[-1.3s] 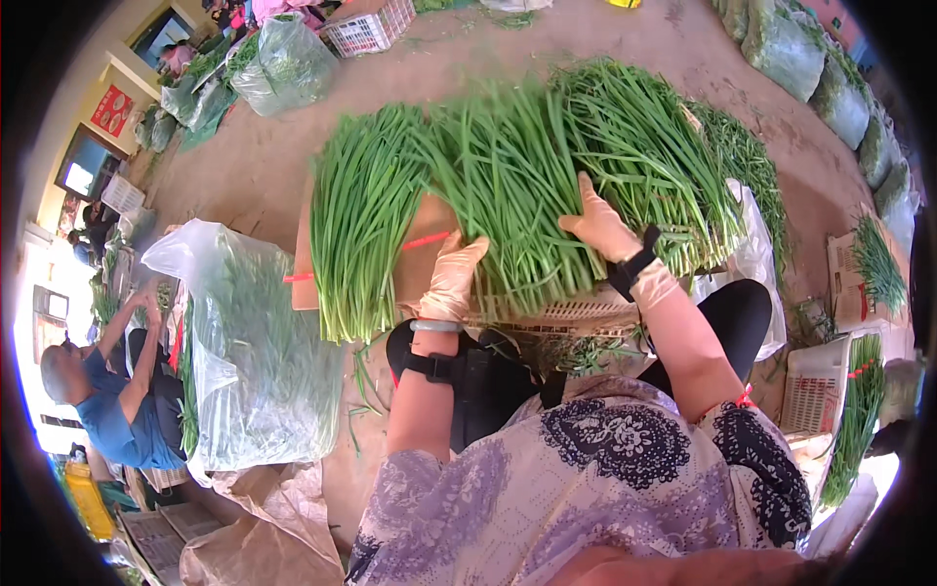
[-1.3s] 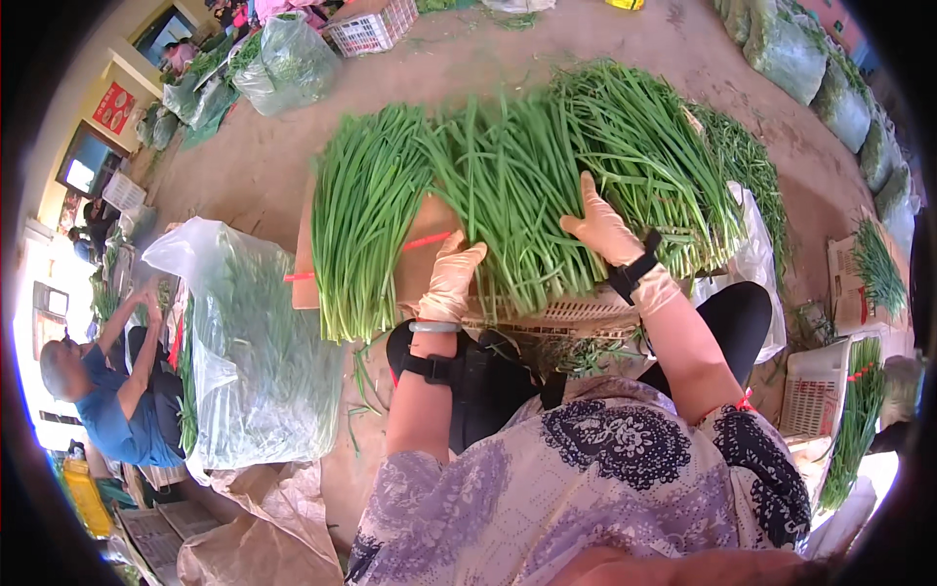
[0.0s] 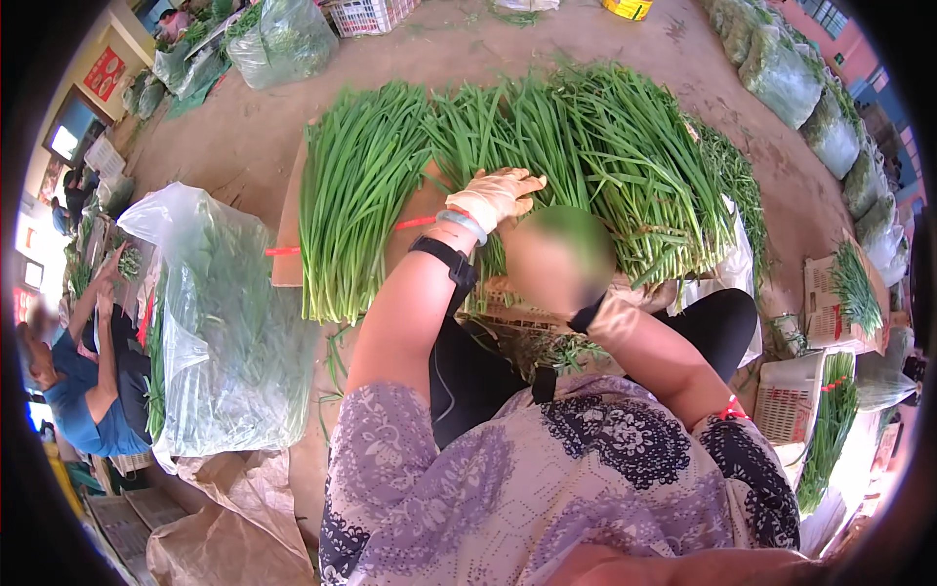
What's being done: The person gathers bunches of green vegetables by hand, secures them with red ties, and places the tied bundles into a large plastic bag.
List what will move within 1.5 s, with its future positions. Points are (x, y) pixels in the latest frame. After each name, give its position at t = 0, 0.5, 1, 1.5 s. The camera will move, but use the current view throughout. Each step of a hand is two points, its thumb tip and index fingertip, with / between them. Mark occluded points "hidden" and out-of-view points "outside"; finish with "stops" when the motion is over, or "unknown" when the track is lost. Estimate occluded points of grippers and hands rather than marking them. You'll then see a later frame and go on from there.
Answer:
loose bunch of green chives: (515, 164) (523, 178) (529, 203) (529, 203)
single thin chive stalk: hidden hidden (648, 296) (845, 254)
left hand: (529, 203)/(540, 179) (527, 205)/(539, 181) (539, 201)/(558, 159) (578, 159)/(600, 143)
right hand: (512, 265)/(525, 241) (533, 290)/(538, 282) (705, 328)/(705, 317) (850, 253)/(852, 217)

